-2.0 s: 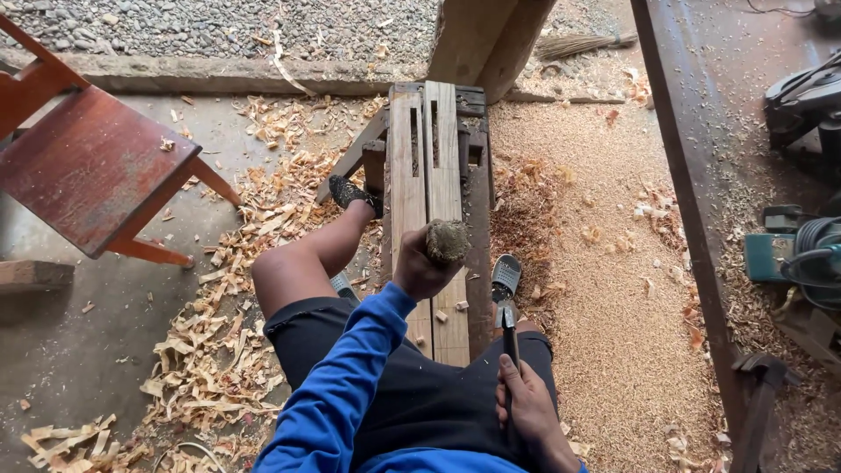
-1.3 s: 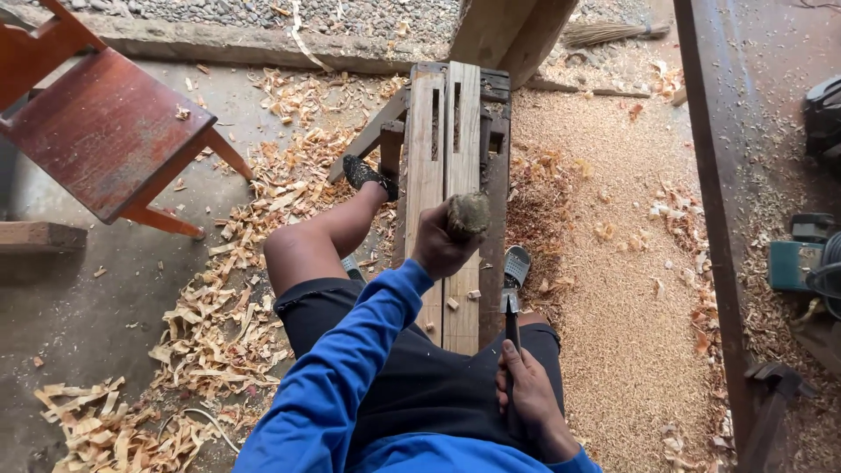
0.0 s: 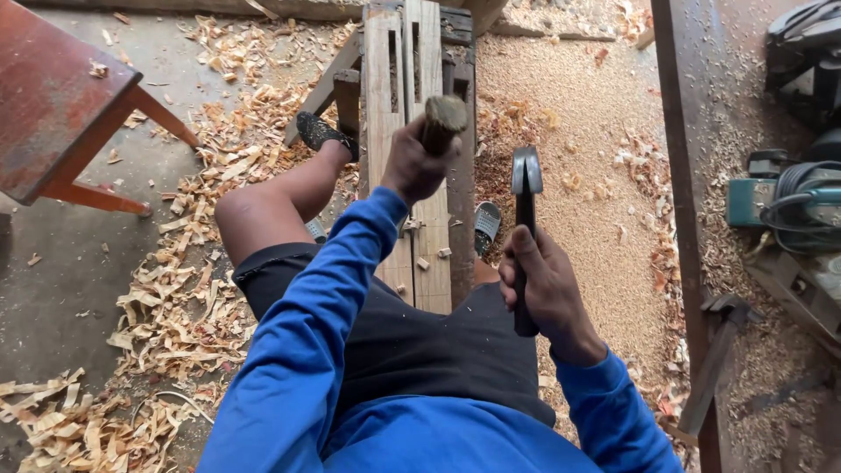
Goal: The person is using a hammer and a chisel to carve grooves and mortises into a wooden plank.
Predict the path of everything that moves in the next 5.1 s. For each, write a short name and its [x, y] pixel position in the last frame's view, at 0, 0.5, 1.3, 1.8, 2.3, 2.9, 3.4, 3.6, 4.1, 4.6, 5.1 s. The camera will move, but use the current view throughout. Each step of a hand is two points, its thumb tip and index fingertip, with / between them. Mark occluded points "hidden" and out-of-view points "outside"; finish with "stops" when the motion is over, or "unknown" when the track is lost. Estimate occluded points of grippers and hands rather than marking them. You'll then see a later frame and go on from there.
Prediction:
claw hammer with dark handle: [526, 217] [524, 196] [771, 104] [550, 243] [514, 260] [495, 207] [528, 308] [523, 303] [519, 299] stops
wide chisel with mushroomed wooden handle: [435, 137] [447, 175] [436, 160] [439, 141] [436, 193] [426, 172] [392, 166] [389, 194] [383, 203] [389, 200] [396, 194]
left hand: [457, 147]/[458, 124] [467, 185]/[468, 160] [458, 173]/[456, 147] [465, 150]/[455, 138] [460, 203]/[457, 179] [438, 169]/[436, 158] [447, 159]/[419, 150] [427, 186]/[413, 186] [423, 186]/[413, 191] [429, 184]/[417, 188] [432, 175]/[418, 178]
right hand: [524, 231]/[506, 252] [523, 216]/[505, 231] [507, 202]/[508, 192] [544, 252]/[529, 272] [511, 267]/[500, 288] [487, 239]/[494, 243] [525, 310]/[512, 328] [519, 306]/[506, 324] [515, 302]/[502, 323] stops

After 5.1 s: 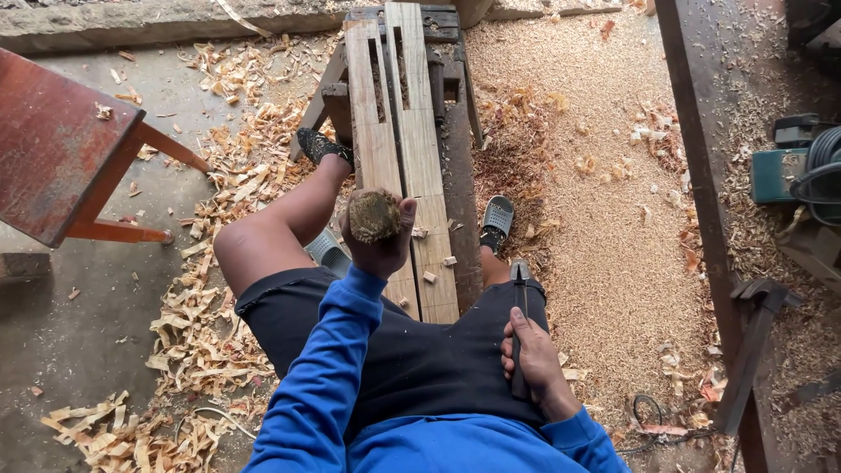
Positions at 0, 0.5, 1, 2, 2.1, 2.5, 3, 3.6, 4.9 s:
claw hammer with dark handle: [519, 305] [513, 291] [451, 234] [511, 268] [519, 273] [524, 310] [505, 309] [501, 276] [545, 175]
wide chisel with mushroomed wooden handle: [377, 223] [385, 222] [399, 218] [347, 268] [314, 229] [348, 228] [356, 225] [363, 207] [403, 187]
left hand: [411, 200]/[398, 204] [416, 199]/[399, 194] [434, 221]/[413, 190] [411, 244]/[406, 236] [393, 237]/[386, 230] [372, 205]/[356, 205] [388, 203]/[372, 204] [396, 183]/[386, 190] [428, 181]/[416, 165]
right hand: [517, 311]/[507, 333] [510, 298]/[503, 317] [453, 271]/[475, 250] [497, 296]/[501, 281] [508, 300]/[504, 308] [519, 320]/[510, 338] [502, 323]/[494, 341] [496, 291]/[487, 309] [506, 222]/[519, 199]

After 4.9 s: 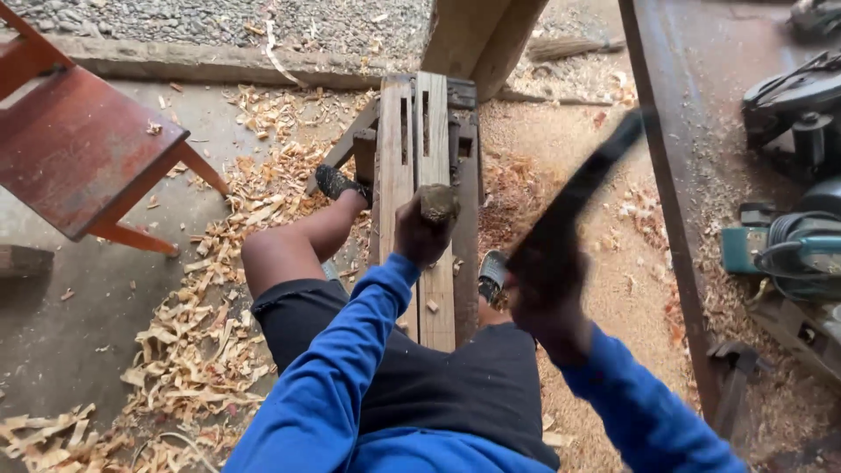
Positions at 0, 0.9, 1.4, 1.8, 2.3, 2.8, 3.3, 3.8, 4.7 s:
claw hammer with dark handle: [568, 204] [521, 326] [519, 342] [512, 335] [514, 308] [506, 257] [491, 257] [552, 343] [569, 347]
wide chisel with mushroomed wooden handle: [432, 214] [491, 231] [387, 223] [394, 235] [400, 235] [433, 240] [433, 240] [481, 258] [529, 243]
left hand: [455, 211]/[446, 196] [523, 234]/[519, 207] [427, 216]/[411, 217] [433, 231]/[421, 235] [437, 235]/[426, 238] [458, 250]/[455, 238] [456, 249]/[450, 234] [511, 266]/[505, 249] [553, 286]/[575, 259]
right hand: [534, 237]/[543, 223] [519, 334]/[503, 351] [518, 349]/[504, 365] [509, 345]/[497, 362] [509, 325]/[498, 340] [497, 288]/[512, 280] [484, 284]/[494, 279] [549, 343]/[530, 357] [568, 350]/[546, 362]

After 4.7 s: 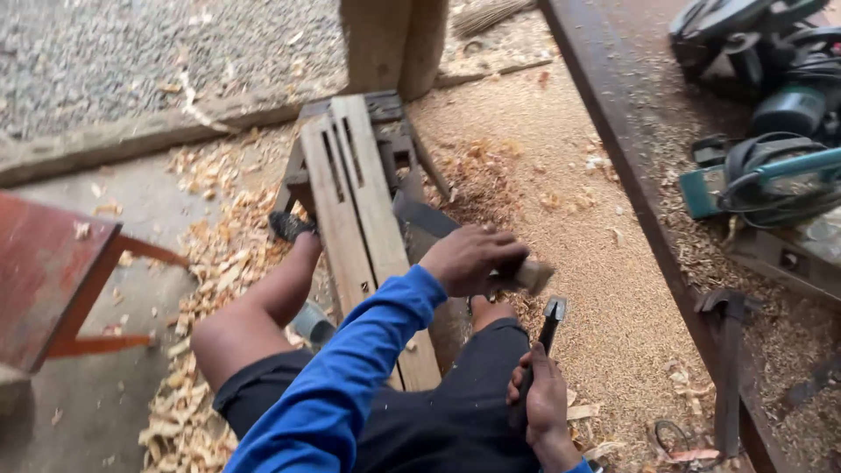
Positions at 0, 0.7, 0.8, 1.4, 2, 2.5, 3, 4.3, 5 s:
claw hammer with dark handle: [544, 342] [520, 309] [522, 307] [463, 302] [491, 293] [483, 289] [436, 210] [384, 75] [418, 156]
wide chisel with mushroomed wooden handle: [476, 247] [437, 265] [427, 280] stops
narrow chisel with dark round handle: [389, 166] [389, 166] [389, 166] [401, 158] [295, 210] [315, 213] [352, 204] [357, 206] [329, 206]
left hand: [508, 289]/[521, 257] [472, 329]/[466, 311] [442, 226]/[457, 203] [416, 160]/[399, 134] [257, 178]/[270, 180] [325, 183]/[317, 196] [374, 186]/[368, 185] [370, 189]/[364, 189] [351, 188]/[344, 192]
right hand: [543, 346]/[525, 362] [507, 314]/[506, 326] [507, 312]/[510, 330] [452, 323]/[474, 313] [469, 310]/[495, 319] [464, 308]/[480, 320] [429, 224]/[435, 219] [364, 92]/[353, 67] [406, 166]/[421, 181]

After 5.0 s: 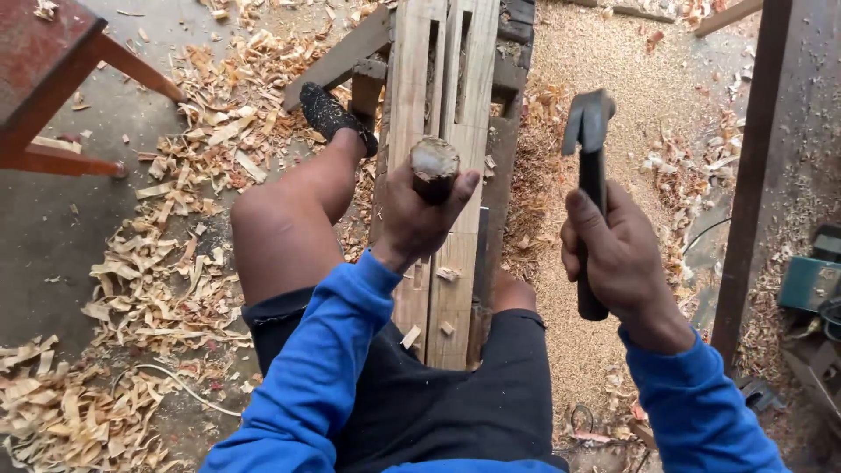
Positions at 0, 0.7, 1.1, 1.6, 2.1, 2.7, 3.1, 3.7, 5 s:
claw hammer with dark handle: [591, 184] [788, 111] [717, 84] [612, 88] [527, 91] [549, 66] [561, 192] [556, 338] outside
narrow chisel with dark round handle: [432, 184] [459, 178] [455, 147] [446, 155] [449, 154] [448, 162] [464, 259] [429, 264] [449, 352]
left hand: [475, 176]/[455, 169] [492, 173]/[476, 152] [484, 143]/[470, 123] [475, 146]/[460, 129] [476, 148]/[462, 133] [475, 160]/[460, 135] [505, 259]/[490, 244] [472, 259]/[447, 231] [482, 368]/[473, 366]
right hand: [575, 195]/[572, 210] [774, 166]/[704, 147] [606, 91]/[593, 96] outside/[644, 7] [533, 135]/[540, 158] [513, 101]/[526, 126] [542, 213]/[543, 230] [553, 347]/[537, 359] [501, 472]/[507, 462]

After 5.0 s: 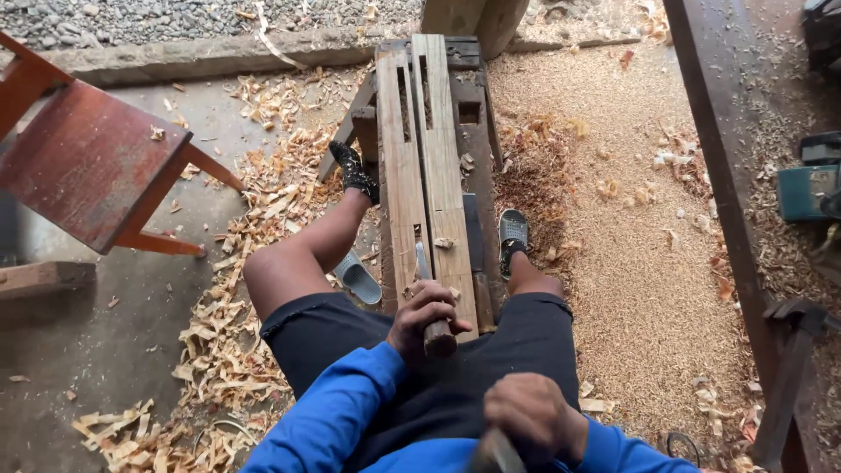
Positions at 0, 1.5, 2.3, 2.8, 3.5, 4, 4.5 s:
claw hammer with dark handle: [497, 451] [500, 329] [523, 327] stops
narrow chisel with dark round handle: [432, 313] [393, 161] [416, 180] [433, 233] [438, 204] [399, 219] [421, 235]
left hand: [468, 328]/[452, 318] [423, 151]/[405, 149] [418, 179]/[422, 177] [465, 266]/[449, 234] [449, 234]/[457, 202] [426, 210]/[418, 218] [451, 232]/[438, 235]
right hand: [496, 418]/[495, 399] [484, 341]/[499, 342] [506, 339]/[519, 348] stops

